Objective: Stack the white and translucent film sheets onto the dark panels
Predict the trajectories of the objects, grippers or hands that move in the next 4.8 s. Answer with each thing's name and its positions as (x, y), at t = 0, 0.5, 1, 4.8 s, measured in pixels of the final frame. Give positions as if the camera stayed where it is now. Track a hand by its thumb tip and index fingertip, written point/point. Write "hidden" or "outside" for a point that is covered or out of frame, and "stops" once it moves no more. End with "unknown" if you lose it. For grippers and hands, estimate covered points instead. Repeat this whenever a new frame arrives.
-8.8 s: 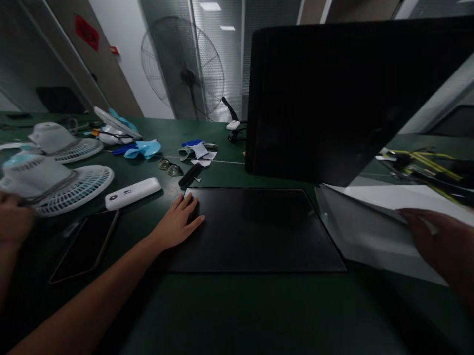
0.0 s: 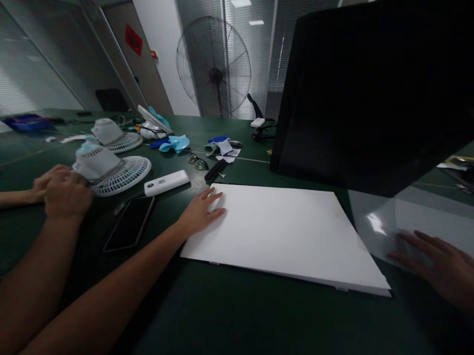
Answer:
translucent film sheet: hidden hidden (431, 222) (340, 234)

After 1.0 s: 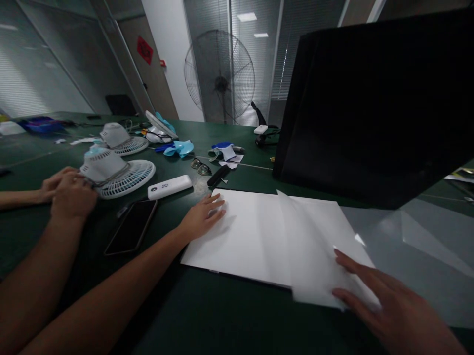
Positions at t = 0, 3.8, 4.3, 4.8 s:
translucent film sheet: (441, 237) (345, 246) hidden hidden

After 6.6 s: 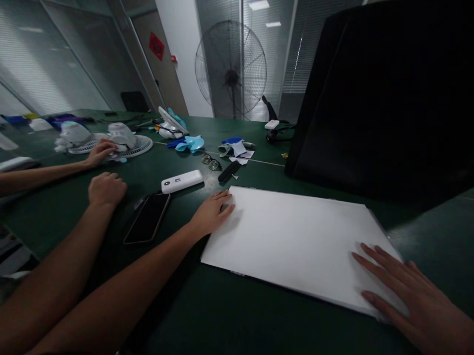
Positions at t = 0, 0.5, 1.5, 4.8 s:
left hand: (234, 207)/(234, 198) (237, 212)/(234, 196) (238, 217)/(235, 197) (237, 210)/(239, 200)
right hand: (368, 296)/(357, 259) (366, 297)/(358, 257) (353, 311)/(339, 273) unknown

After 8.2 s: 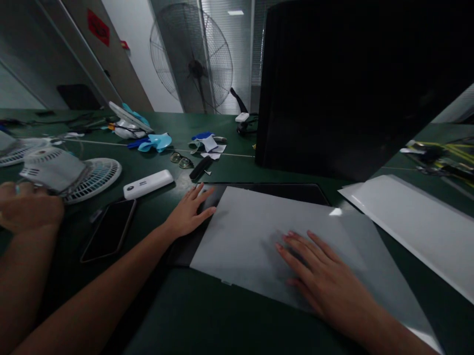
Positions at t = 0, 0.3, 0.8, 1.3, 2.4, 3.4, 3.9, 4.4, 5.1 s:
translucent film sheet: (296, 251) (288, 241) (263, 225) (263, 225) hidden hidden hidden hidden hidden
translucent film sheet: hidden hidden (402, 208) (397, 209) (280, 223) (259, 225) stops
translucent film sheet: hidden hidden hidden hidden (426, 230) (417, 244) (413, 252) (415, 256) (315, 253)
right hand: (293, 278)/(278, 249) (305, 267)/(296, 239) unknown

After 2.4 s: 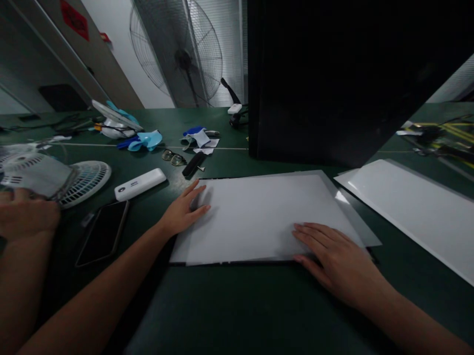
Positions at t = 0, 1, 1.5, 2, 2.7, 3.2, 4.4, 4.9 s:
translucent film sheet: (273, 215) (252, 218) (252, 218) (252, 218) (252, 218) hidden hidden hidden
translucent film sheet: (418, 212) (409, 227) (405, 234) (407, 238) (307, 243) (278, 237) (261, 219) (261, 219)
white film sheet: (421, 212) (421, 212) (421, 212) (421, 212) (421, 212) (421, 212) (421, 212) (406, 203)

